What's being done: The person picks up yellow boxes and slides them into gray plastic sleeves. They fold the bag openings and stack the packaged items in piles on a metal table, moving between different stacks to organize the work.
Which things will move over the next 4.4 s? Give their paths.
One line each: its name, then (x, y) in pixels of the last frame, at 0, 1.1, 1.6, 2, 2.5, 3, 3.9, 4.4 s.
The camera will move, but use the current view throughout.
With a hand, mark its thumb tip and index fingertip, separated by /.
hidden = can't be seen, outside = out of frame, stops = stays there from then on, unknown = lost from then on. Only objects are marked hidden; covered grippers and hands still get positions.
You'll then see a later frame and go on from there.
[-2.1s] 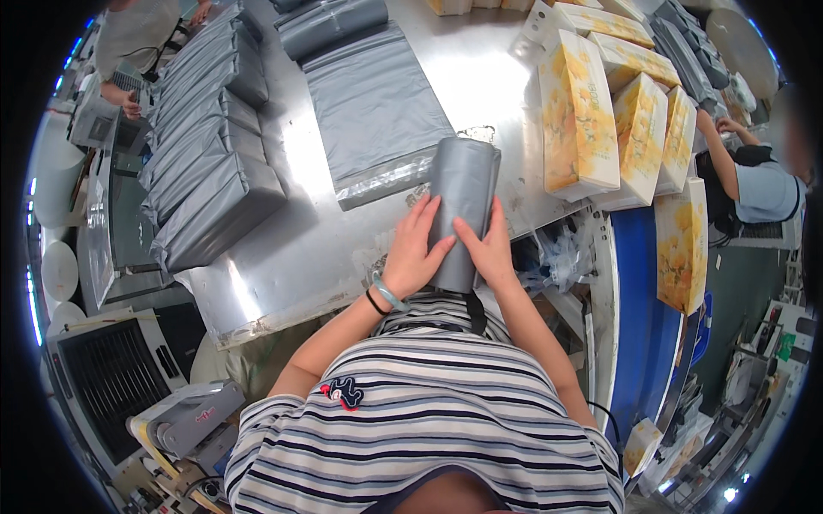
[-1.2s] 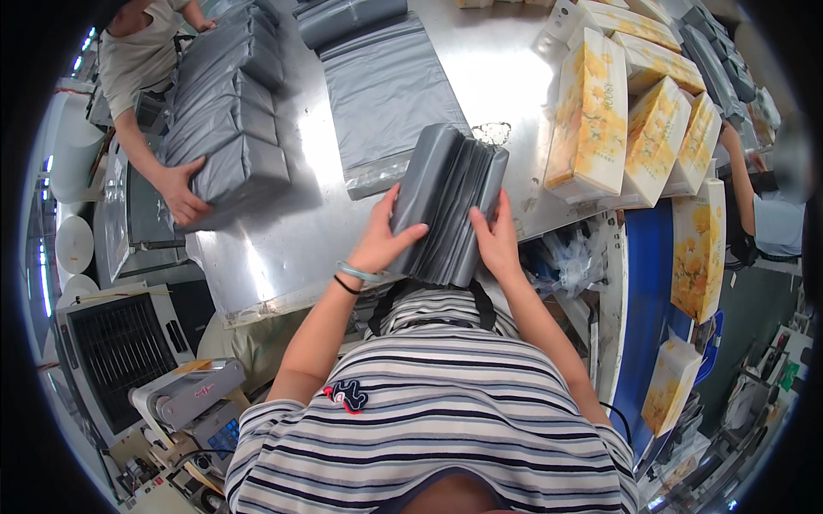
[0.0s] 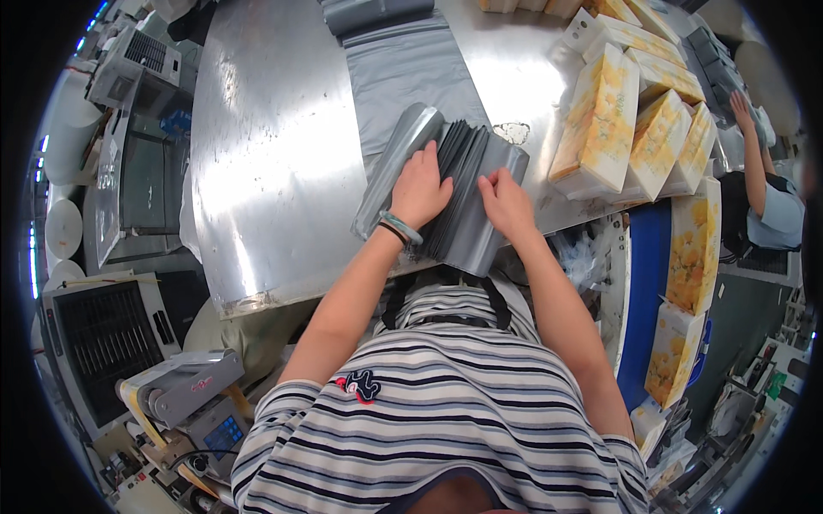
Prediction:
bundle of gray plastic sleeves: (453, 193) (470, 194) (219, 87) (425, 15) (653, 41) (620, 36) (645, 84) (437, 5)
left hand: (455, 176)/(437, 149) (525, 272)/(536, 229) (446, 141)/(440, 106) (458, 182)/(453, 170) (454, 102)/(461, 84) (415, 150)/(407, 134) outside (470, 195)/(469, 136)
right hand: (479, 178)/(493, 181) (538, 219)/(540, 212) unknown

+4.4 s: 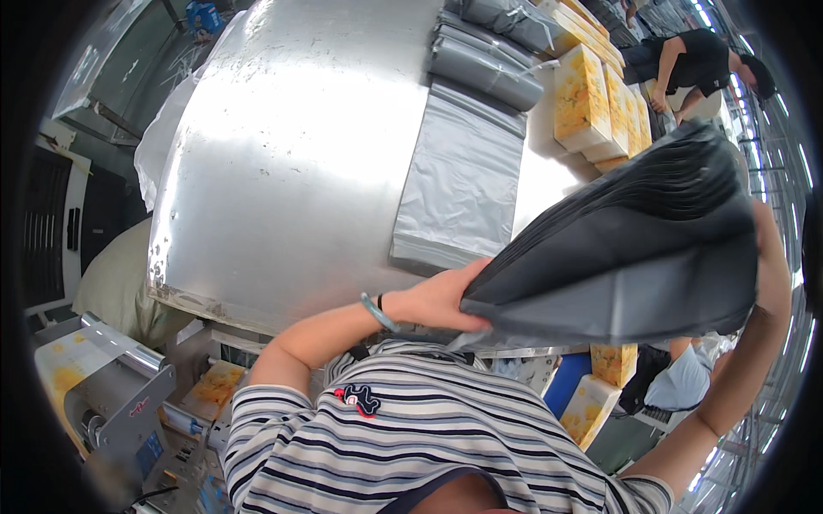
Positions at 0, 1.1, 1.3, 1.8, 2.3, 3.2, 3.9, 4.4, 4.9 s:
bundle of gray plastic sleeves: (617, 251) (463, 177) (464, 178) (466, 188) (503, 116) stops
yellow floral tissue pack: (551, 259) (551, 259) (551, 259) (551, 259) (560, 208) (484, 215) stops
yellow floral tissue pack: (603, 241) (603, 241) (603, 241) (603, 241) (603, 241) (603, 241) (586, 235) (591, 212) (592, 215)
yellow floral tissue pack: hidden hidden hidden (642, 352) (642, 352) (642, 352) (642, 352) (642, 352) (677, 256)
yellow floral tissue pack: hidden hidden hidden (646, 380) (646, 380) (635, 387) (614, 311) (613, 265) (636, 287)
left hand: (489, 331)/(501, 271) (412, 241)/(405, 234) (409, 228)/(400, 228) (402, 255)/(386, 231) (476, 176)/(476, 141) (532, 364)/(583, 323) (576, 266)/(591, 220) (588, 224)/(600, 187) (591, 225)/(600, 194)
right hand: (719, 243)/(723, 193) (481, 103)/(485, 83) (472, 165)/(475, 141) (433, 150)/(446, 114) (559, 199)/(597, 185) (603, 368)/(632, 362) (625, 301)/(610, 299) (632, 262)/(634, 265) (617, 253)/(635, 248)

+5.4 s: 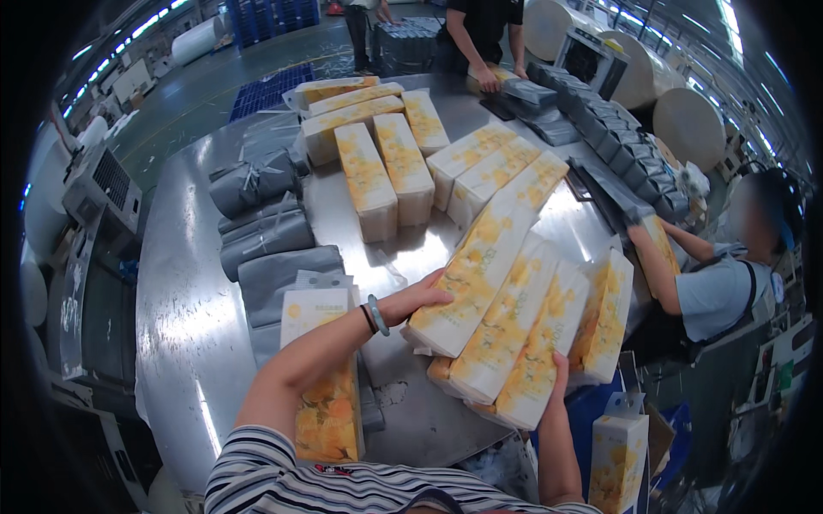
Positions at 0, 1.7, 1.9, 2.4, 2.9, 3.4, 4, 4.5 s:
bundle of gray plastic sleeves: (276, 289) (307, 327) (308, 323) (321, 320) (306, 335) (307, 340) (287, 351) (287, 351)
yellow floral tissue pack: (473, 276) (360, 166) stops
yellow floral tissue pack: (505, 315) (428, 142) stops
yellow floral tissue pack: (544, 344) (465, 150) (465, 150) (465, 150) (465, 150) (465, 150) hidden hidden
left hand: (453, 295)/(462, 265) (301, 403)/(300, 390) (304, 395)/(301, 385) (256, 317)/(248, 303) (256, 282)/(239, 268) (275, 287)/(269, 264) (269, 397)/(263, 370) (290, 414)/(292, 392)
right hand: (556, 353)/(533, 338) (373, 380)/(369, 374) (376, 374)/(376, 368) (367, 273)/(382, 256) (321, 267)/(328, 238) (284, 285)/(282, 259) (341, 346)/(332, 327) (351, 397)/(338, 382)

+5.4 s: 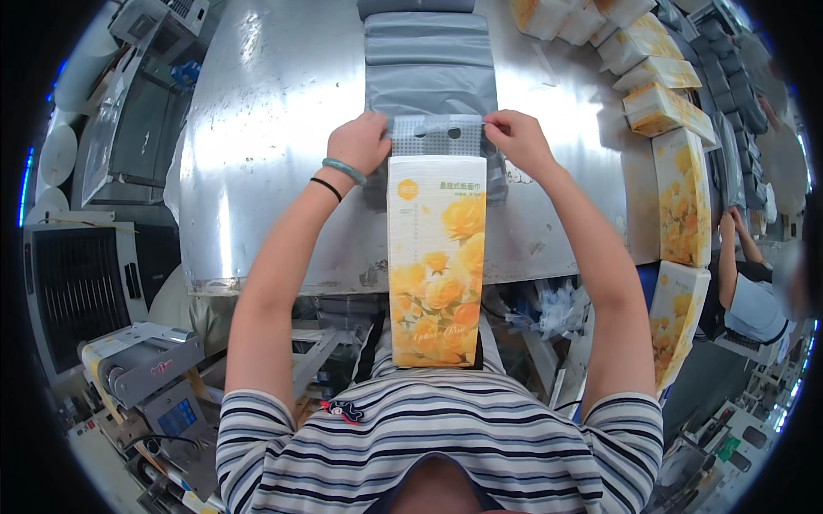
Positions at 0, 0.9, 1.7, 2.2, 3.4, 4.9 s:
gray plastic sleeve: (431, 96) (443, 132) (436, 128) (438, 133) (431, 113) (248, 122)
left hand: (379, 140)/(378, 132) (389, 246)/(383, 254) (382, 249)/(393, 255) (369, 255)/(379, 256) (390, 140)/(366, 110) (376, 152)/(370, 140)
right hand: (489, 134)/(487, 129) (489, 295)/(500, 297) (391, 254)/(389, 226) (496, 279)/(491, 273) (454, 165)/(468, 147) (485, 157)/(484, 151)

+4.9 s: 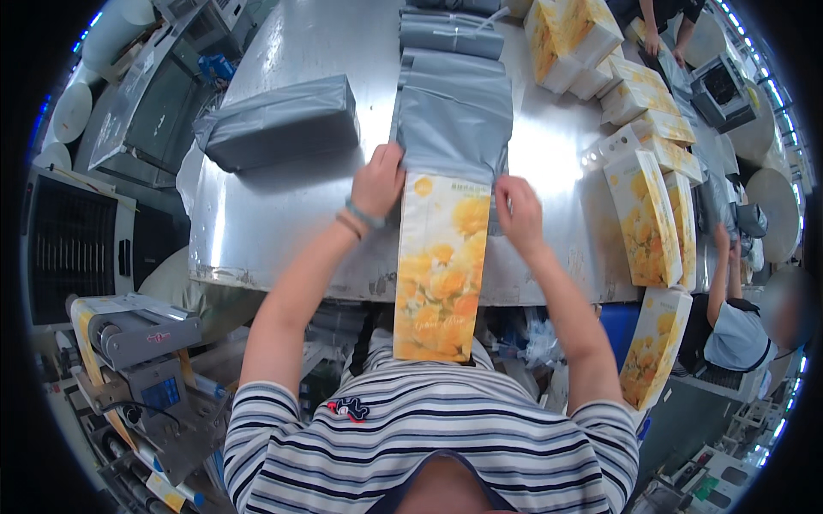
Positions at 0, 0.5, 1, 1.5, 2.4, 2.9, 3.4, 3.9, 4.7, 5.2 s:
gray plastic sleeve: (453, 131) (456, 206) (456, 161) (459, 164) (459, 164) (284, 151) (276, 134) stops
yellow floral tissue pack: (643, 216) (643, 216) (643, 216) (643, 216) (643, 216) (628, 154) (548, 99) (418, 245) (438, 245) (438, 245)
gray plastic sleeve: hidden hidden hidden hidden hidden hidden hidden hidden (421, 104) (439, 107)
left hand: (403, 168)/(400, 156) (394, 282)/(397, 281) (394, 268)/(401, 274) (370, 227)/(402, 212) (414, 169)/(387, 148) (216, 183)/(251, 128) (416, 170)/(401, 103) (385, 202)/(380, 171) (395, 161)/(391, 155) (396, 158)/(394, 153)
right hand: (498, 185)/(498, 180) (494, 294)/(492, 293) (403, 266)/(405, 252) (534, 317)/(526, 300) (501, 210)/(505, 198) (623, 169)/(634, 130) (547, 57)/(550, 21) (474, 204)/(472, 198) (484, 163)/(495, 140) (494, 161)/(489, 157)

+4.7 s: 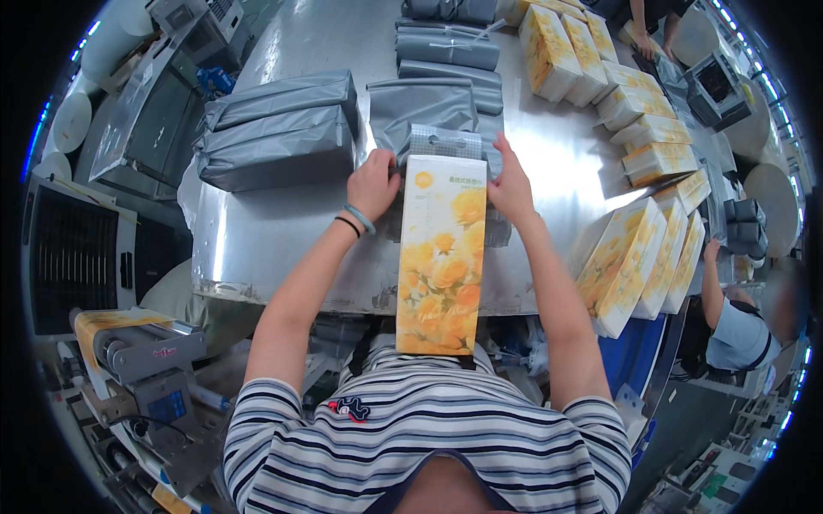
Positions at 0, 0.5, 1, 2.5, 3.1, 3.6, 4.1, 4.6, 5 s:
gray plastic sleeve: (422, 116) (441, 116) (461, 208) (476, 174) (471, 160) (320, 229) (306, 141) (292, 134) (292, 134)
yellow floral tissue pack: (621, 263) (621, 263) (621, 263) (621, 263) (621, 263) (621, 263) (617, 259) (463, 194) (433, 270)
left hand: (397, 173)/(393, 167) (398, 169)/(396, 165) (392, 293)/(392, 290) (394, 242)/(411, 243) (406, 184)/(399, 177) (260, 234)/(292, 192) (298, 150)/(319, 101) (426, 241)/(418, 203) (401, 190)/(406, 177)
right hand: (484, 173)/(494, 150) (494, 170)/(489, 167) (489, 295)/(486, 289) (508, 278)/(495, 273) (502, 214)/(510, 203) (494, 254)/(494, 241) (603, 257)/(632, 221) (487, 234)/(500, 209) (475, 185)/(477, 186)

